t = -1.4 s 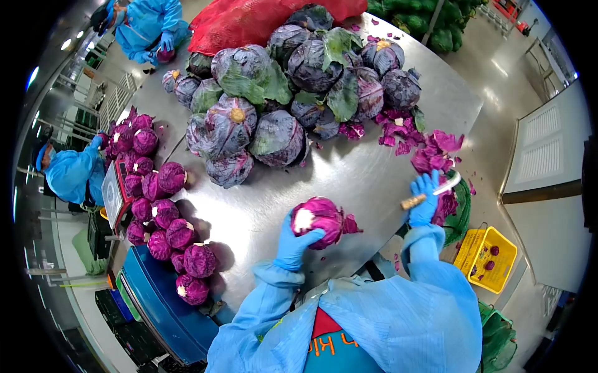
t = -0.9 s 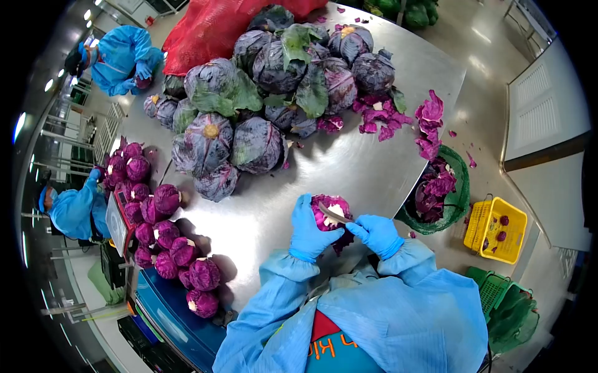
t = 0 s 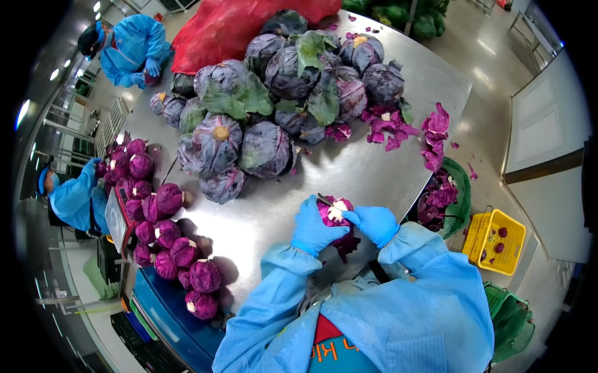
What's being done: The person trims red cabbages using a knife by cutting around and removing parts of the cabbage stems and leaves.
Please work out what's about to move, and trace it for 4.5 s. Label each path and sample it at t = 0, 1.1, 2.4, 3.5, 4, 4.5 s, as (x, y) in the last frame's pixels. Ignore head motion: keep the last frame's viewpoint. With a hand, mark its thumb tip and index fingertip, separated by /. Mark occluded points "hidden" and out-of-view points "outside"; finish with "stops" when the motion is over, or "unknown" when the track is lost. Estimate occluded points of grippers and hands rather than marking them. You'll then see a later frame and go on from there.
peeled red cabbage: (336, 215) (341, 217) (320, 218) (321, 227) (335, 230) (332, 234)
wooden-handled knife: (335, 206) (335, 183) (325, 204) (343, 215) (358, 202) (355, 197)
left hand: (346, 228)/(319, 199) (351, 232)/(322, 196) (327, 226)/(305, 195) (329, 244)/(300, 207) (341, 249)/(321, 212) (338, 257)/(317, 218)
right hand: (343, 217)/(359, 220) (346, 205)/(351, 200) (333, 213)/(328, 198) (347, 216)/(349, 209) (346, 210)/(346, 205) (357, 211)/(357, 207)

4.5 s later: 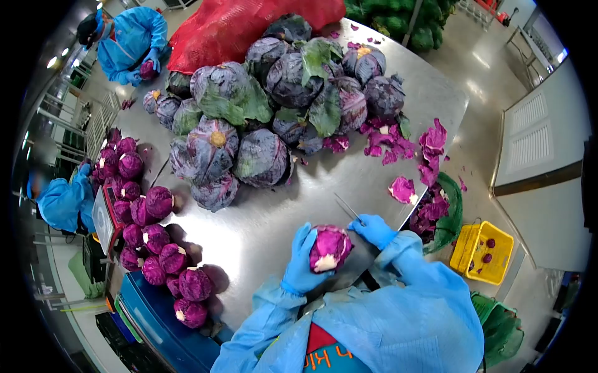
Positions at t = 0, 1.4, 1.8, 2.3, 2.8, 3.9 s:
peeled red cabbage: (329, 248) (322, 233) (320, 236) (313, 239) (319, 249) (322, 250)
wooden-handled knife: (350, 210) (395, 240) (343, 222) (341, 224) (339, 225) hidden
small purple cabbage leaf: hidden (380, 243) (404, 210) (404, 210) hidden hidden
large purple cabbage leaf: hidden hidden hidden (345, 235) (380, 197) (380, 197)
left hand: (335, 270)/(315, 232) (329, 249)/(303, 214) (324, 253)/(300, 218) (324, 248)/(297, 220) (327, 270)/(304, 228) (328, 270)/(312, 232)
right hand: (352, 224)/(352, 220) (383, 253)/(388, 243) (341, 236)/(346, 229) (358, 224)/(361, 225) (331, 243)/(337, 233) (359, 234)/(363, 221)

